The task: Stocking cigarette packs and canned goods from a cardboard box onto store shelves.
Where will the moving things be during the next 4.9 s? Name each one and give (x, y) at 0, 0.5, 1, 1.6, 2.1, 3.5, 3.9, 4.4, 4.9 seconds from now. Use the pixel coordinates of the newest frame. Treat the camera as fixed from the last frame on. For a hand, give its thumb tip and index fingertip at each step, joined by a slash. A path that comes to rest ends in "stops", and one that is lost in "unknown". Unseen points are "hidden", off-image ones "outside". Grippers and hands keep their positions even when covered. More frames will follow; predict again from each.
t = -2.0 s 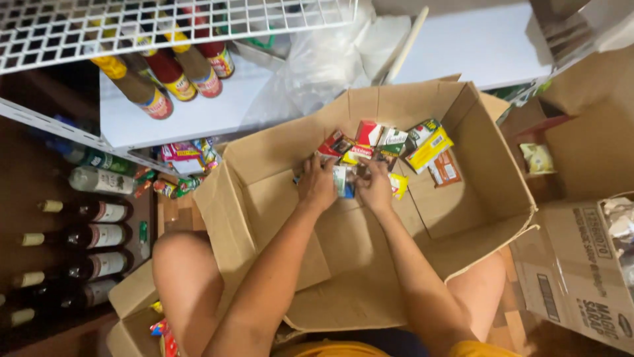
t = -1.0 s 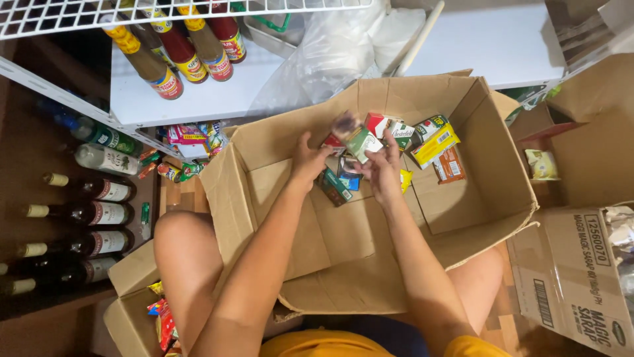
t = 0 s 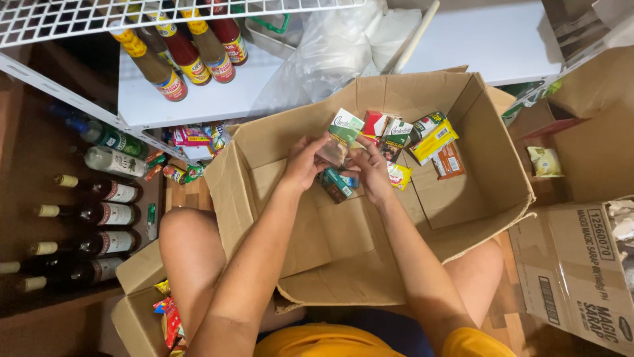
green and white Chesterfield cigarette pack: (340, 138) (351, 141) (353, 147) (351, 146) (348, 140) outside outside outside outside
left hand: (325, 135)/(324, 137) (339, 147)/(345, 131) (351, 160)/(343, 133) (336, 145)/(332, 119) (346, 161)/(338, 129) outside outside outside outside
right hand: (353, 155)/(355, 136) (356, 149)/(354, 135) (376, 150)/(356, 154) (363, 154)/(368, 129) (359, 156)/(368, 130) outside outside outside outside

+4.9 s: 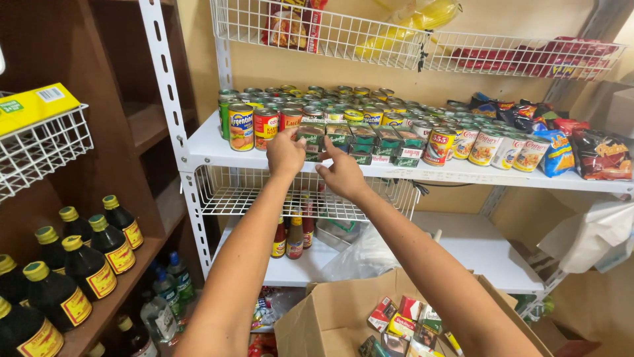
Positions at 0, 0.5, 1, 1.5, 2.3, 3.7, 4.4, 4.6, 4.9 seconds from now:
green and white Chesterfield cigarette pack: (310, 141) (312, 136) (313, 139) (334, 129) stops
teal Chesterfield cigarette pack: (372, 349) (372, 349) (372, 349) (372, 349) outside (398, 312) (411, 312) (410, 308) (408, 307)
left hand: (304, 140)/(299, 128) (308, 139)/(299, 127) (308, 144)/(297, 130) (374, 239)/(369, 229) outside/(389, 337) (380, 304)/(384, 298) (394, 309)/(397, 305) (392, 306)/(398, 306) (391, 301)/(393, 296)
right hand: (317, 168)/(328, 134) (315, 181)/(324, 138) (315, 184)/(326, 140) (394, 249)/(396, 228) outside/(410, 341) (411, 317)/(413, 301) (410, 320)/(409, 306) (406, 318)/(416, 295) (408, 317)/(418, 294)

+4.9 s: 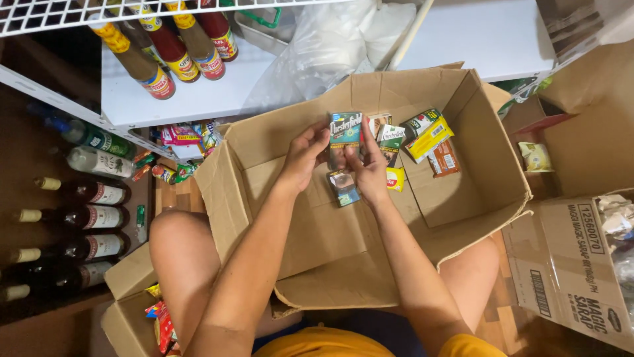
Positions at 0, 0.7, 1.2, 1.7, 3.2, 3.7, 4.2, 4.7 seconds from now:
teal Chesterfield cigarette pack: (345, 140) (341, 143) (348, 133) (358, 124) outside outside outside outside
left hand: (326, 132)/(332, 122) (329, 135)/(321, 118) (346, 171)/(327, 108) (350, 158)/(338, 121) outside outside outside outside
right hand: (346, 149)/(365, 117) (342, 153)/(358, 122) (350, 170)/(369, 114) (355, 161)/(377, 115) outside outside outside outside

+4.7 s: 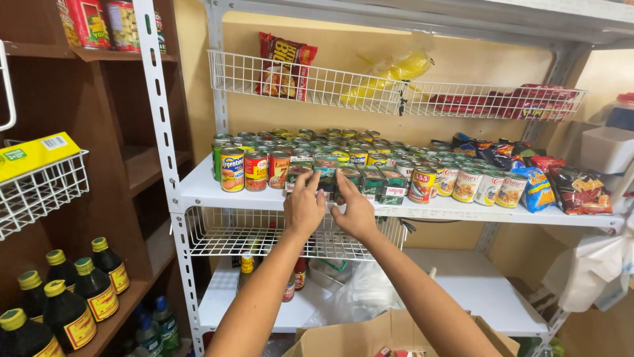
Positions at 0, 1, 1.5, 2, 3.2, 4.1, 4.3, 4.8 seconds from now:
blue cigarette pack: outside outside outside outside outside outside (403, 356) outside
left hand: (322, 192)/(318, 172) (328, 197)/(324, 174) (379, 322)/(372, 300) outside outside outside outside outside
right hand: (332, 209)/(339, 170) (343, 212)/(349, 178) (409, 343)/(405, 329) outside outside outside outside outside

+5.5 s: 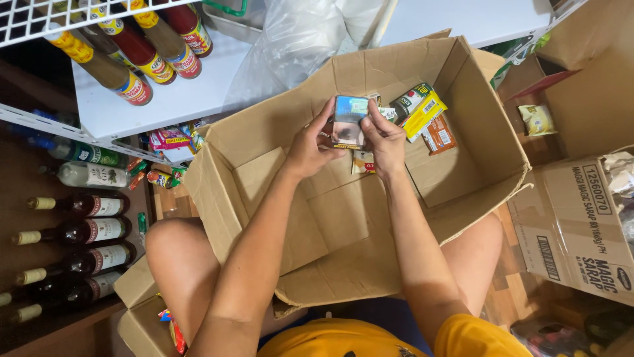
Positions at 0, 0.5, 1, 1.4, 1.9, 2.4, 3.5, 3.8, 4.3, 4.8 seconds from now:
blue cigarette pack: (349, 122) (344, 115) (332, 67) outside outside outside outside outside outside hidden
left hand: (344, 154)/(331, 96) (344, 148)/(324, 93) (336, 103)/(305, 45) outside outside outside outside outside (312, 60)/(307, 44) (320, 149)/(317, 130)
right hand: (364, 121)/(370, 101) (349, 146)/(364, 93) (346, 100)/(355, 50) outside outside outside outside outside (377, 42)/(366, 35) (379, 124)/(373, 120)

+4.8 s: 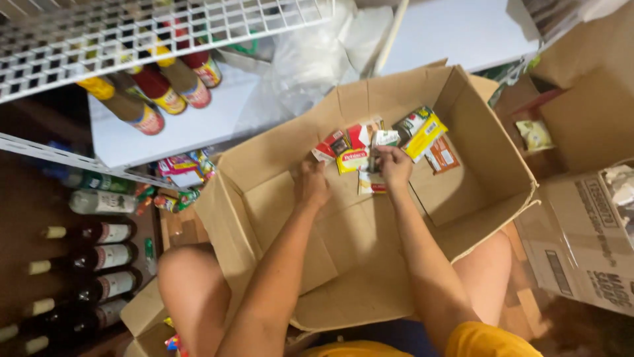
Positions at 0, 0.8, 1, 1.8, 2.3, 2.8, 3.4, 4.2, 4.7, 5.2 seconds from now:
green King Cup sardine can: (412, 122) (412, 122) (412, 122) (402, 126) (361, 157) (348, 156) (345, 158) (356, 162) (344, 161) (342, 163)
yellow snack packet with barcode: (424, 138) (414, 143) (397, 150) (393, 173) stops
orange snack packet: (441, 155) (441, 155) (425, 136) (409, 175) stops
green and white Chesterfield cigarette pack: (382, 147) (366, 155) stops
yellow Rebisco cracker packet: (371, 183) (335, 185) (334, 185) (337, 192) (341, 197) stops
left hand: (326, 179)/(322, 160) (322, 186)/(323, 165) (321, 191)/(323, 170) (328, 188)/(326, 175) (330, 156)/(340, 167) (343, 168)/(348, 162) (335, 164)/(341, 158) (345, 173)/(347, 167) (341, 172)/(343, 170) (340, 182)/(343, 173)
right hand: (385, 151)/(378, 147) (390, 147)/(396, 136) (405, 156)/(430, 138) (390, 141)/(417, 108) (350, 173)/(384, 135) (349, 189)/(372, 132) (357, 165)/(354, 146) (363, 163)/(349, 158) (358, 166)/(352, 152) (352, 175)/(350, 156)

